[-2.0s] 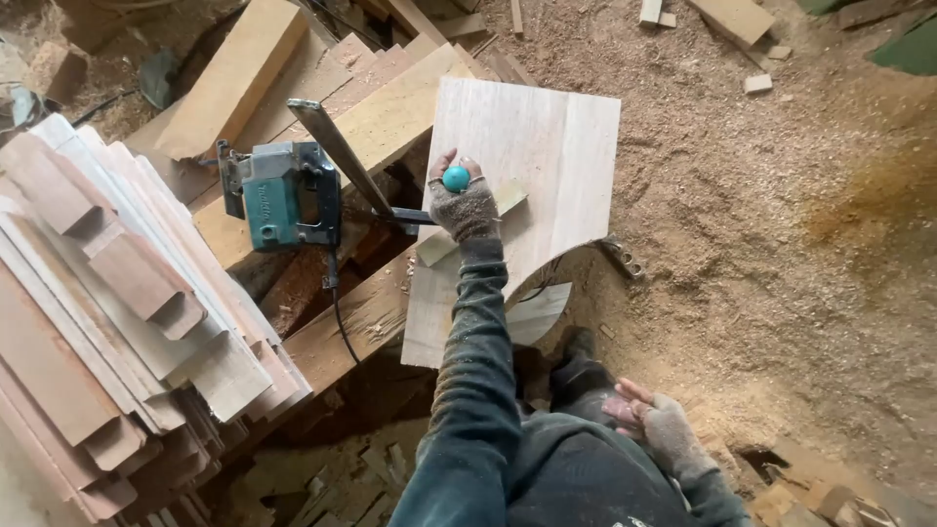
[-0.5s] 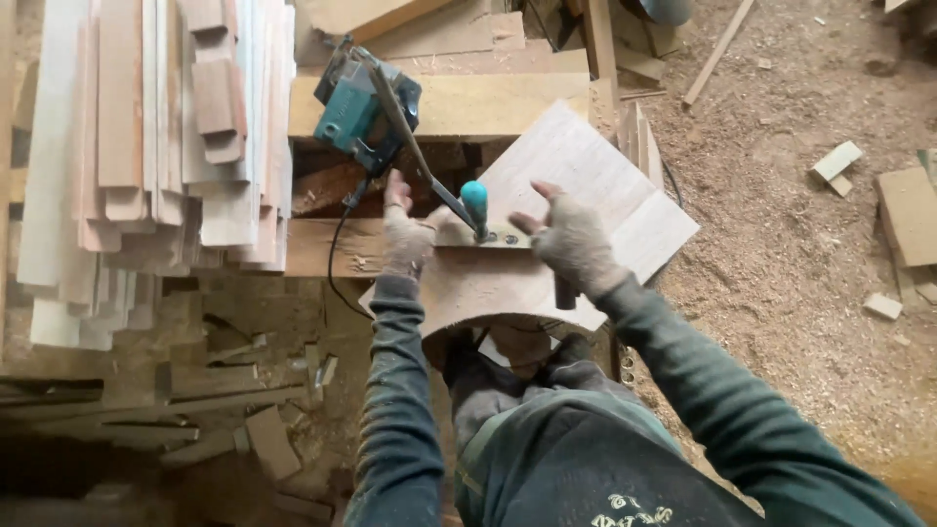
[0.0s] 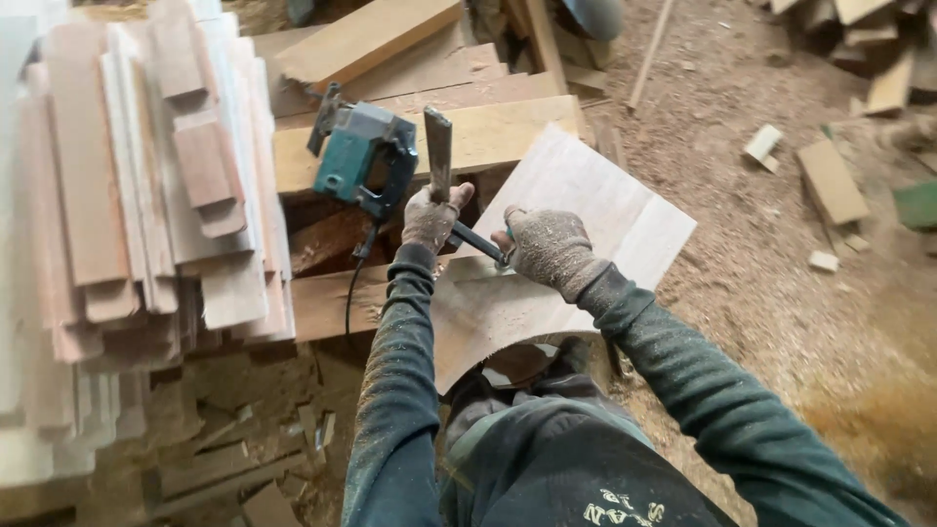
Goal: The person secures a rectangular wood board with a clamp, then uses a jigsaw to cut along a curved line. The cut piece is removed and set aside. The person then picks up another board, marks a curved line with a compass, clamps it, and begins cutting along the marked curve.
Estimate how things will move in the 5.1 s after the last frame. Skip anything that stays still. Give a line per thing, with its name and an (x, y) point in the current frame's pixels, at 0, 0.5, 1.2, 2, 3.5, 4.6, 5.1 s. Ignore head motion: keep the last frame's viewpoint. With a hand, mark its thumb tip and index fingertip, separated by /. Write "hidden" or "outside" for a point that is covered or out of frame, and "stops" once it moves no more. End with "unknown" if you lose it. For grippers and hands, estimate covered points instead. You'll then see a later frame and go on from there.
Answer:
wood board with curved cutout: (556, 234) (556, 234) (556, 234) (556, 234) (556, 234) (563, 240) (556, 256)
bar clamp with teal handle: (442, 202) (442, 202) (421, 215) (403, 232) (399, 255) (403, 149) (474, 182)
small wood block with two round marks: (476, 269) (476, 269) (476, 269) (476, 269) (523, 162) (510, 140) (510, 140)
rolled reddish sandpaper: hidden hidden hidden (605, 426) hidden (404, 229) (617, 373)
left hand: (472, 186)/(457, 194) (480, 192)/(465, 191) (457, 208)/(445, 222) (418, 208)/(414, 230) (423, 262)/(423, 249) (473, 362)/(431, 320) (399, 354)/(396, 362)
right hand: (498, 237)/(516, 226) (506, 252)/(509, 230) (501, 245)/(494, 226) (588, 366)/(589, 359) (553, 181)/(556, 165) (344, 153)/(362, 118) (627, 311)/(612, 321)

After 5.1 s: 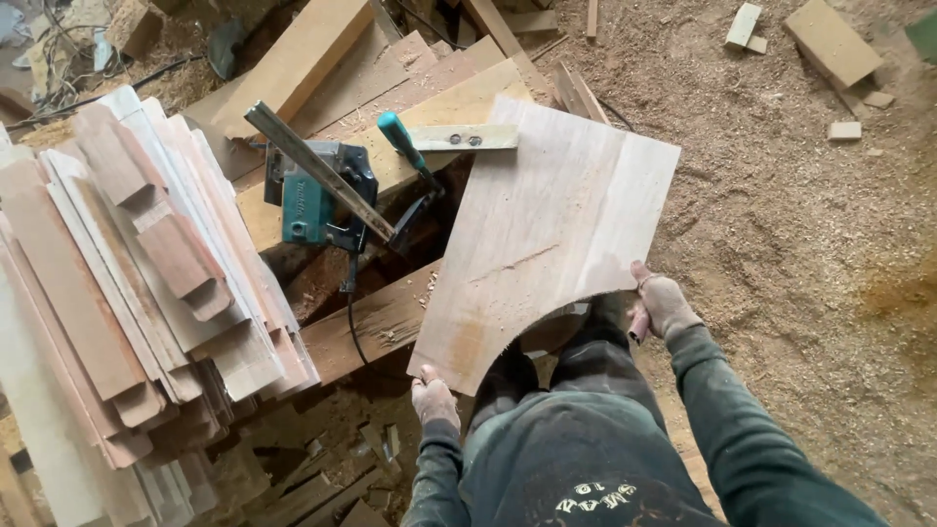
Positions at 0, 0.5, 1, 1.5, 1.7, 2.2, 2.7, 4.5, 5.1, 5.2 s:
wood board with curved cutout: (545, 227) (552, 183) (466, 186) (459, 182) (489, 197) (571, 211) (578, 207) (568, 260) (558, 271) (548, 269)
rolled reddish sandpaper: (640, 325) (668, 272) (620, 413) (647, 410) (667, 376) (725, 366) (612, 349) (548, 155) (558, 136) (616, 163)
left hand: (423, 365)/(424, 372) (503, 368)/(464, 376) (476, 191)/(419, 164) (380, 191)/(329, 228) (369, 217)/(371, 224) (506, 194)/(478, 237) (590, 325)/(590, 314) (553, 384)/(514, 386) (550, 386)/(521, 386) (546, 388)/(516, 388)
right hand: (633, 261)/(621, 274) (611, 192)/(628, 203) (596, 376)/(603, 371) (645, 419)/(640, 404) (652, 371)/(644, 363) (699, 362)/(711, 370) (604, 340)/(611, 350) (538, 170)/(533, 153) (557, 167)/(547, 146) (608, 173)/(598, 159)

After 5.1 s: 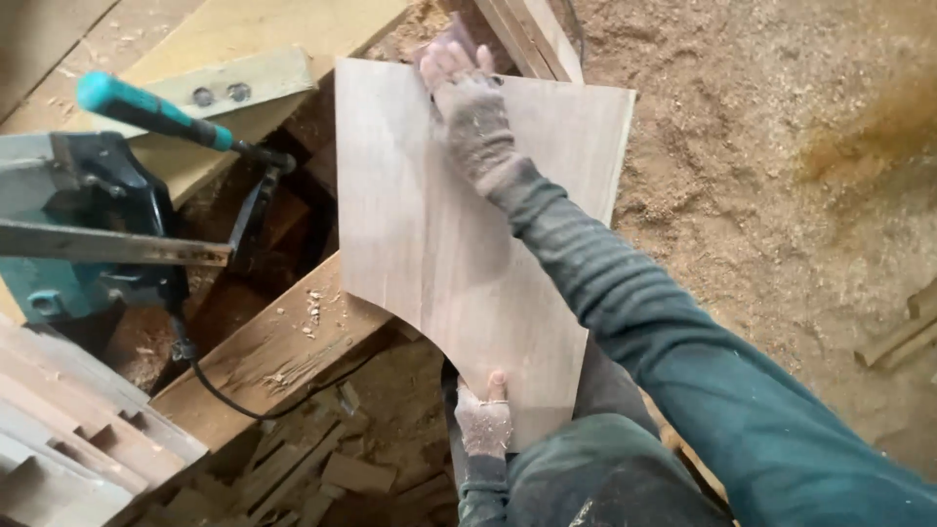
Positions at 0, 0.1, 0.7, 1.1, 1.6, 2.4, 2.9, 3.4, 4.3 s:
wood board with curved cutout: (483, 234) (469, 234) (494, 213) (497, 208) (541, 316) (569, 369) (613, 423) (542, 446) (629, 358)
rolled reddish sandpaper: (447, 47) (539, 87) (412, 194) (429, 153) (658, 359) (721, 523) outside hidden hidden
left hand: (494, 375)/(463, 371) (491, 378)/(458, 375) (490, 403)/(489, 408) (480, 418)/(472, 445) outside outside outside outside (707, 457)/(705, 439)
right hand: (454, 99)/(432, 66) (529, 104)/(511, 82) (415, 197)/(401, 166) (420, 189)/(407, 181) (647, 359)/(638, 345) (533, 383)/(521, 372) outside outside/(667, 508) (774, 522)/(747, 503)

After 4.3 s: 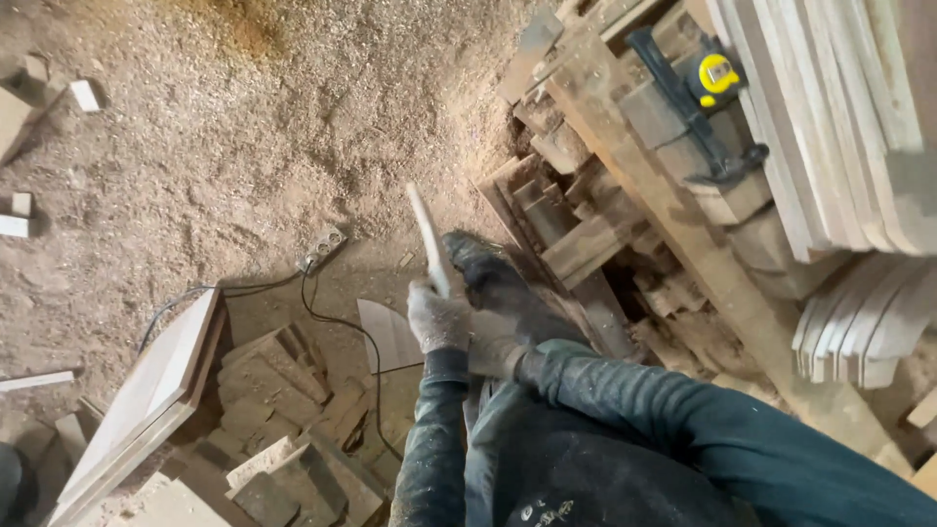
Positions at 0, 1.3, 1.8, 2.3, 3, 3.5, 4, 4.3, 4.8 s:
wood board with curved cutout: (436, 263) (575, 39) (567, 2) (567, 2) (567, 2) hidden hidden hidden hidden
rolled reddish sandpaper: hidden (576, 24) (483, 139) (399, 423) hidden hidden (459, 428) (326, 491) (329, 479)
rectangular board with curved line: (139, 392) (139, 392) (139, 392) (139, 392) (139, 392) (130, 381) (68, 386) (26, 425) (66, 487)
right hand: (430, 315)/(442, 308) (554, 22)/(591, 30) (480, 133)/(472, 129) (376, 425)/(372, 419) (230, 350)/(243, 354) (187, 352)/(189, 347) (97, 341)/(109, 340) (80, 357)/(113, 328) (194, 400)/(196, 374)

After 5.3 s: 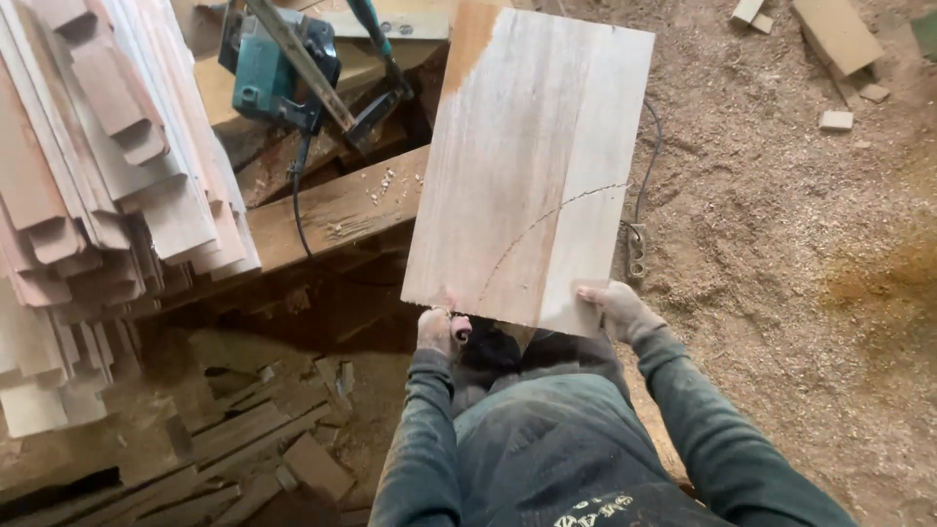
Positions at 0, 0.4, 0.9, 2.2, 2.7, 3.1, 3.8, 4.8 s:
rolled reddish sandpaper: (461, 328) (455, 335) (447, 332) (380, 341) (333, 326) (311, 283) (73, 224) (106, 145)
left hand: (456, 296)/(455, 311) (431, 282)/(445, 317) (414, 289)/(428, 311) (349, 300)/(363, 317) (341, 333)/(340, 315) (289, 288)/(286, 282) (71, 247)/(56, 240) (305, 182)/(305, 186)
right hand: (580, 291)/(582, 284) (549, 301)/(553, 298) (592, 197)/(593, 187) (610, 153)/(596, 162) (602, 153)/(591, 156) (632, 273)/(620, 270) (594, 346)/(593, 343) (425, 78)/(430, 72)

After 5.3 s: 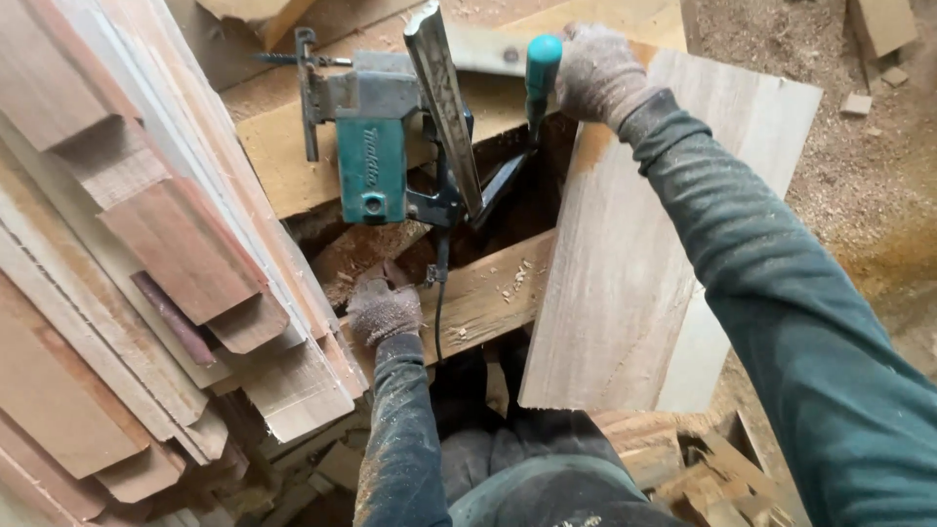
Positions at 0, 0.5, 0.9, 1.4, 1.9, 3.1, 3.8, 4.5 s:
bar clamp with teal handle: (461, 161) (461, 161) (461, 161) (461, 161) (436, 177) (491, 213) (577, 211) (570, 207)
small wood block with two round marks: (505, 53) (692, 93) (624, 230) (627, 222) (591, 224) stops
rectangular board with curved line: (659, 234) (659, 234) (659, 234) (659, 234) (616, 233) (700, 395) stops
left hand: (386, 261)/(381, 269) (378, 262)/(377, 264) (373, 257)/(370, 262) (440, 216)/(403, 197) (491, 119)/(483, 128) (496, 235)/(484, 226) (544, 246)/(550, 228) (541, 244)/(545, 220)
right hand: (557, 79)/(559, 55) (702, 118)/(689, 110) (675, 233)/(651, 194) (657, 254)/(679, 211) (590, 437)/(591, 404) (506, 312)/(508, 293) (672, 304)/(658, 306) (621, 291)/(616, 308)

